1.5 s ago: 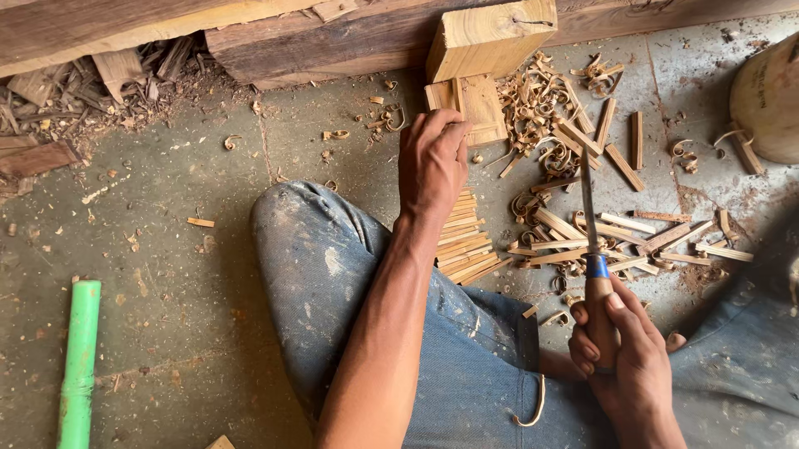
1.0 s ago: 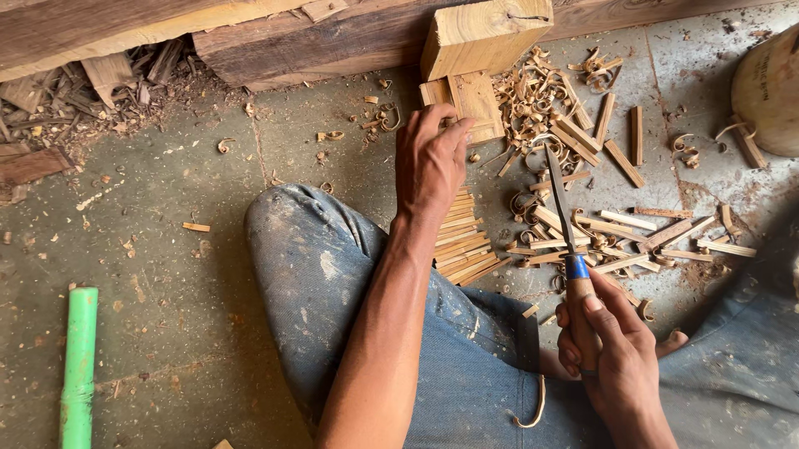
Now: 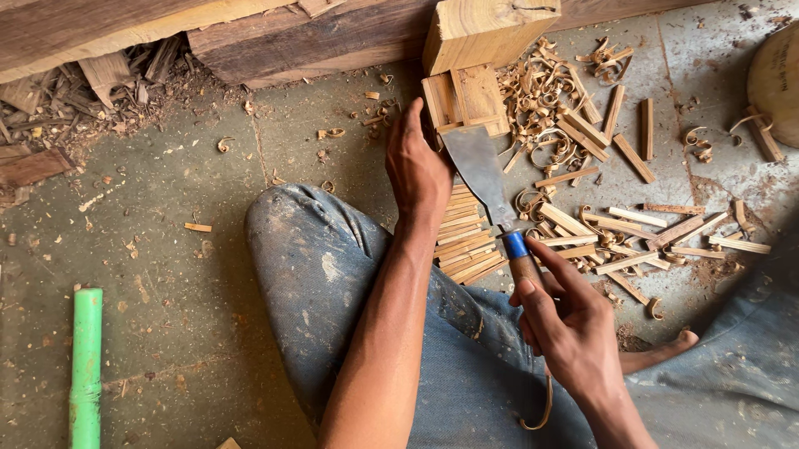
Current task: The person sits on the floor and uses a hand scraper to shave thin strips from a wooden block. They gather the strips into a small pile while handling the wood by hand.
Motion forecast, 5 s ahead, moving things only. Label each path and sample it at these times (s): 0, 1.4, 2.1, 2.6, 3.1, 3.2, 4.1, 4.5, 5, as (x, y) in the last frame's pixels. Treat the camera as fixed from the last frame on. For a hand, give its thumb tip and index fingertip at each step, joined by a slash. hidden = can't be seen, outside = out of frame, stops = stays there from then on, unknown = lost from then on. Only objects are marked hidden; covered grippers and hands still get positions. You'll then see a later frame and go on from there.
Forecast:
wide chisel with blue collar and wooden handle: (512, 238) (520, 232) (520, 230) (514, 228) (504, 221) (499, 213) (489, 185) (483, 180) (485, 201)
left hand: (417, 137)/(414, 94) (417, 149)/(421, 101) (414, 146)/(421, 102) (413, 148)/(421, 104) (416, 147)/(422, 101) (420, 145)/(420, 100) (436, 148)/(413, 100) (439, 139)/(416, 106) (427, 144)/(422, 101)
right hand: (524, 285)/(530, 241) (537, 276)/(537, 237) (538, 276)/(539, 237) (526, 270)/(534, 233) (512, 258)/(520, 221) (509, 251)/(515, 214) (497, 213)/(505, 183) (499, 215)/(502, 188) (488, 226)/(495, 199)

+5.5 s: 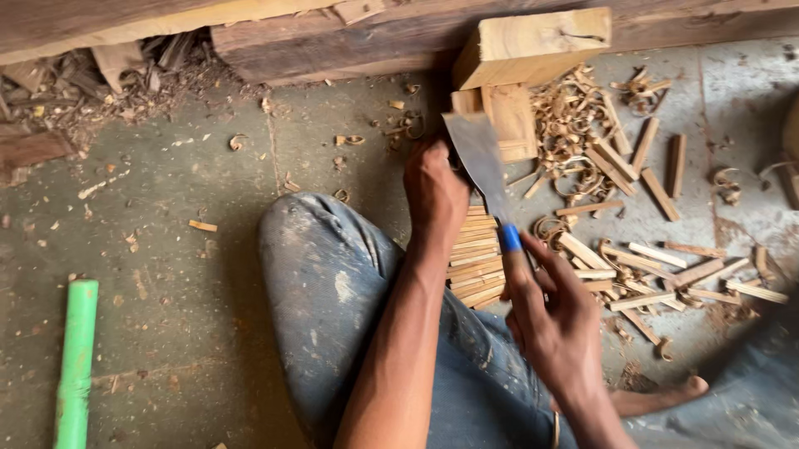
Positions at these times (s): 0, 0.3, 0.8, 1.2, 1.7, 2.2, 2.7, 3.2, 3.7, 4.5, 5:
wide chisel with blue collar and wooden handle: (507, 231) (516, 225) (522, 202) (522, 201) (530, 196) (626, 255) (618, 269) (590, 274) (540, 276) (525, 272) (524, 271)
thin wooden strip: (476, 101) (476, 101) hidden hidden hidden (476, 111) (491, 112) stops
left hand: (439, 152)/(444, 135) (450, 160)/(460, 144) (472, 153)/(455, 129) (477, 150)/(457, 120) (479, 155)/(454, 109) (495, 150)/(493, 139) (495, 157)/(501, 139) (500, 153)/(498, 131) (452, 142)/(450, 111) stops
right hand: (518, 261)/(525, 225) (524, 266)/(533, 232) (532, 242)/(537, 212) (533, 232)/(536, 205) (550, 234)/(539, 201) (644, 306)/(622, 263) (638, 321)/(618, 276) (604, 325)/(598, 281) (553, 326)/(553, 283) (530, 317)/(539, 276) (530, 316)/(538, 276)

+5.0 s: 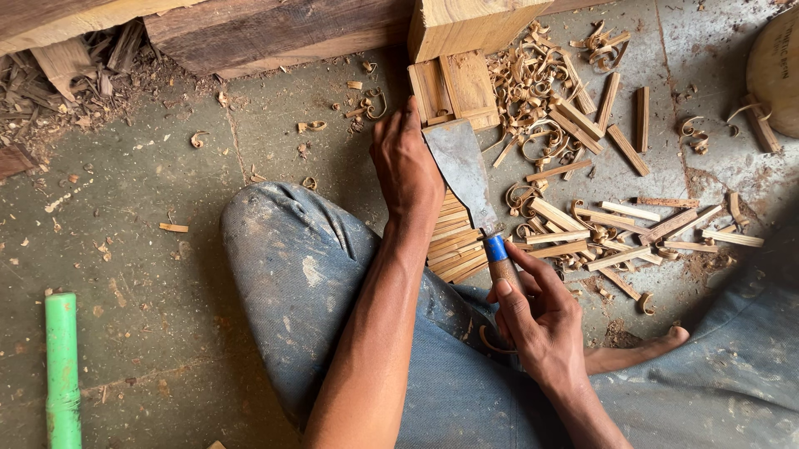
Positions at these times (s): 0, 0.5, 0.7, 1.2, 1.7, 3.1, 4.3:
wide chisel with blue collar and wooden handle: (493, 241) (495, 196) (510, 202) (512, 236) (510, 238) (504, 236) (520, 233)
left hand: (410, 125)/(408, 94) (427, 135)/(413, 101) (453, 127)/(418, 99) (417, 133)/(409, 96) (413, 144)/(408, 97) (406, 143)/(405, 100) (444, 122)/(406, 97)
right hand: (502, 283)/(508, 245) (511, 238)/(515, 208) (531, 240)/(524, 208) (535, 277)/(525, 241) (531, 278)/(524, 242) (520, 273)/(516, 243) (533, 274)/(527, 240)

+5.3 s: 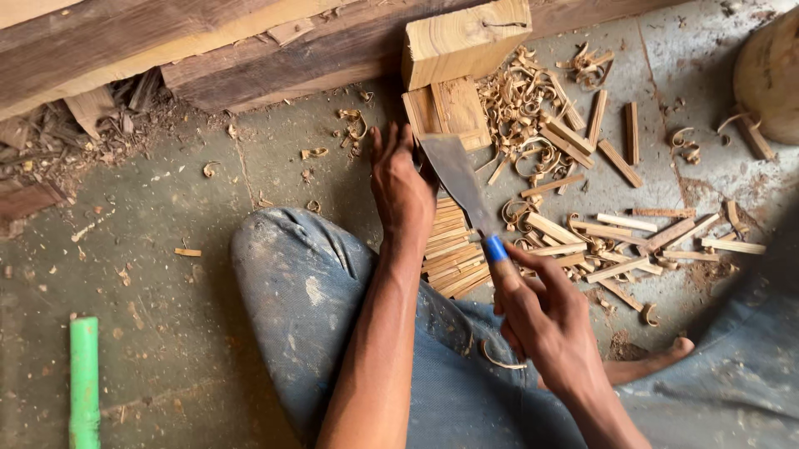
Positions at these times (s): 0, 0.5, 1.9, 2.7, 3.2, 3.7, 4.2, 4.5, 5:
wide chisel with blue collar and wooden handle: (492, 242) (477, 222) (478, 196) (488, 204) (507, 250) (497, 214) (485, 208) (485, 224) (478, 203)
left hand: (409, 152)/(404, 120) (410, 167)/(408, 134) (436, 151)/(419, 137) (435, 150)/(411, 133) (403, 155)/(409, 122) (433, 159)/(413, 132) (421, 161)/(412, 132) (423, 160)/(416, 132) (428, 154)/(416, 140)
right hand: (504, 268)/(502, 240) (489, 257)/(488, 231) (504, 225)/(490, 200) (509, 236)/(504, 210) (524, 289)/(521, 258) (515, 245)/(513, 222) (505, 242)/(502, 220) (497, 246)/(496, 223) (490, 228)/(489, 207)

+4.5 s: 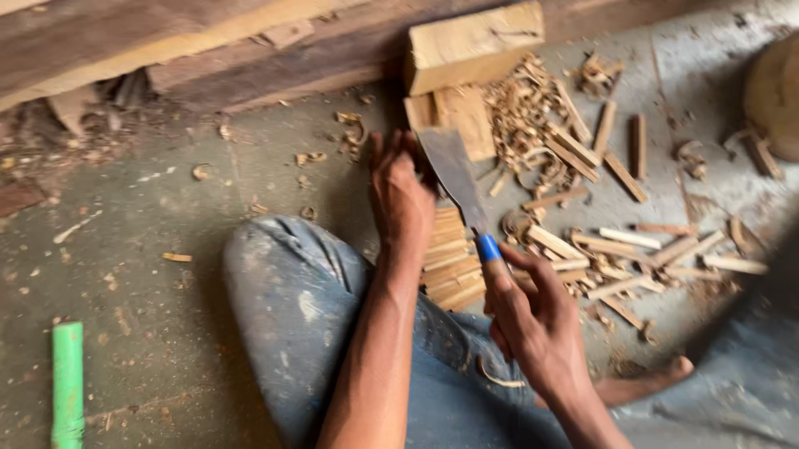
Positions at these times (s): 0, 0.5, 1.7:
wide chisel with blue collar and wooden handle: (486, 242) (479, 219) (482, 225)
right hand: (498, 268)/(497, 241) (491, 249)/(491, 223) (494, 252)/(496, 230)

